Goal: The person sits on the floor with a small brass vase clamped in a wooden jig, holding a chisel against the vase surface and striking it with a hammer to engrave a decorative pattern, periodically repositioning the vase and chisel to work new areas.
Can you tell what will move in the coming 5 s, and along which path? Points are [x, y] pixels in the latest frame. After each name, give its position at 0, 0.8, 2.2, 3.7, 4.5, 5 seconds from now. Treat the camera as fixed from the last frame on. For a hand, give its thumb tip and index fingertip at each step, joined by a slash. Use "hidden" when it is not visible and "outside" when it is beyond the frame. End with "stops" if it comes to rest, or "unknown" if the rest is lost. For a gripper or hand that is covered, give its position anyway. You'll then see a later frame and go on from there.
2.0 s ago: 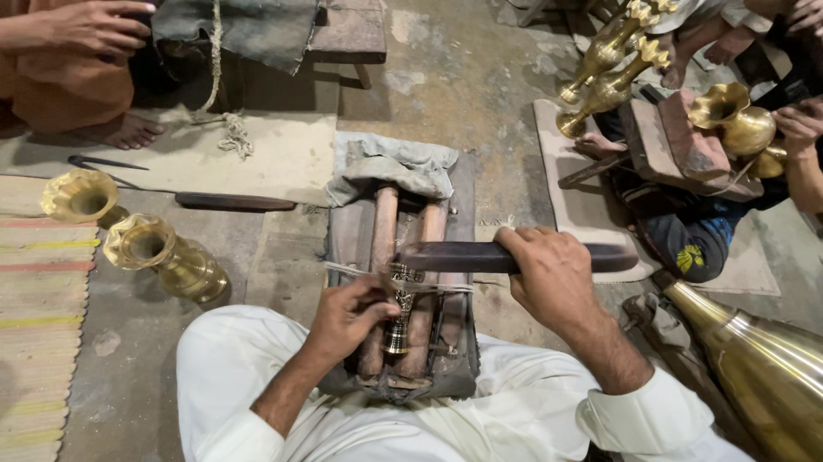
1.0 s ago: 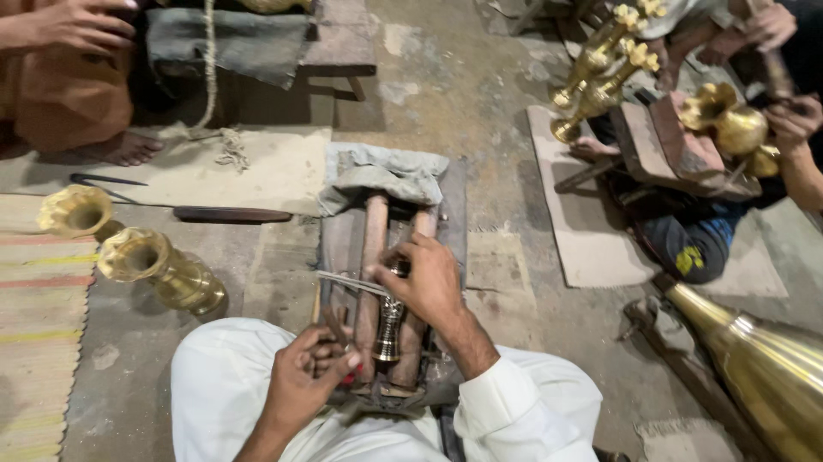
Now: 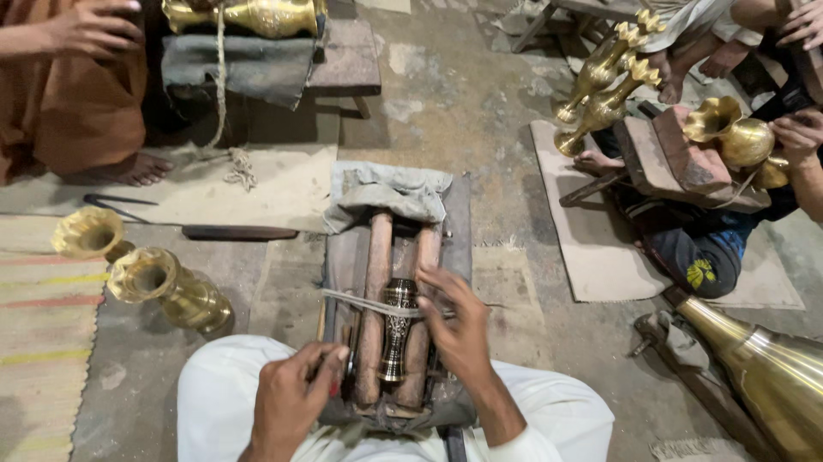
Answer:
dark wooden striking stick: [455, 445] [455, 445] [455, 445] [510, 393] [497, 353] [490, 366]
brown metal engraving chisel: [345, 353] [345, 353] hidden [363, 309] [408, 313] [339, 319]
left hand: [333, 364]/[330, 359] outside/[479, 458] [346, 351]/[341, 330] [375, 323]/[376, 293] [404, 342]/[406, 311] [345, 348]/[332, 314]
right hand: [426, 290]/[421, 271] [494, 430]/[466, 379] [481, 373]/[441, 358] [504, 396]/[496, 386] [483, 379]/[479, 357] [473, 386]/[473, 369]

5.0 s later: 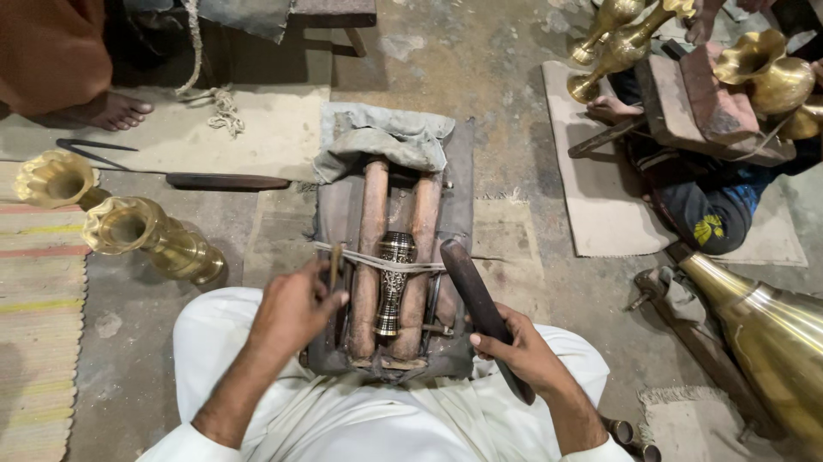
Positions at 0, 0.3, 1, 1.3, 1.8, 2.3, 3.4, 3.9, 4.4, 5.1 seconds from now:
dark wooden striking stick: [487, 321] [484, 323] [478, 328] [478, 329] [486, 328] [511, 263] [522, 250] [515, 237] [499, 252] [530, 252]
dark metal engraving chisel: hidden hidden [328, 276] [348, 256] [397, 260] [416, 268] [411, 271] [403, 273] [353, 248] [418, 266]
left hand: [342, 301]/[327, 267] [343, 296]/[339, 249] [341, 273]/[343, 260] [348, 261]/[338, 234] [397, 289]/[398, 258] [414, 294]/[409, 263] [408, 298]/[405, 267] [404, 298]/[400, 264] [367, 280]/[363, 253] [400, 283]/[411, 259]
right hand: [470, 339]/[470, 323] [466, 340]/[467, 326] [462, 343]/[462, 323] [460, 343]/[460, 325] [468, 343]/[468, 324] [504, 287]/[511, 253] [523, 265]/[515, 231] [523, 252]/[511, 223] [490, 285]/[492, 257] [509, 270]/[520, 244]

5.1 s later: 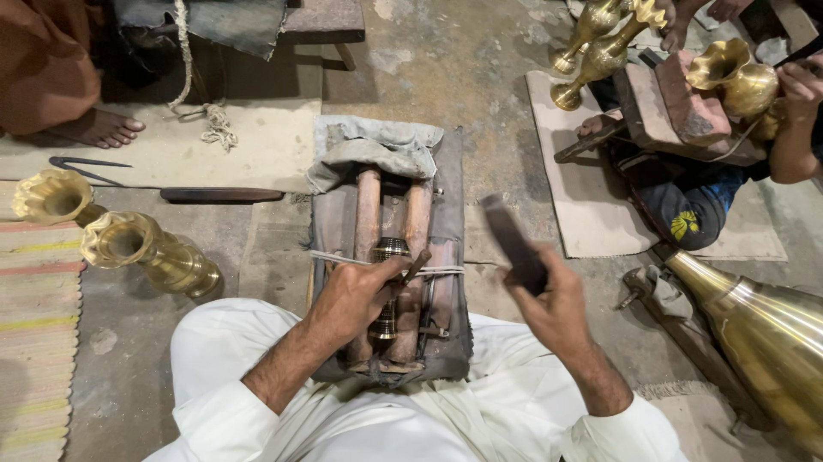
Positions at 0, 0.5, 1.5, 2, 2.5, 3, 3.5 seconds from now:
dark wooden striking stick: [521, 254] [525, 264] [506, 239] [502, 251] [506, 259] [504, 262] [518, 248]
right hand: [501, 272]/[511, 246] [526, 279]/[514, 247] [515, 259]/[506, 223] [514, 272]/[507, 240] [520, 278]/[508, 239] [513, 275]/[498, 241] [522, 266]/[518, 226]

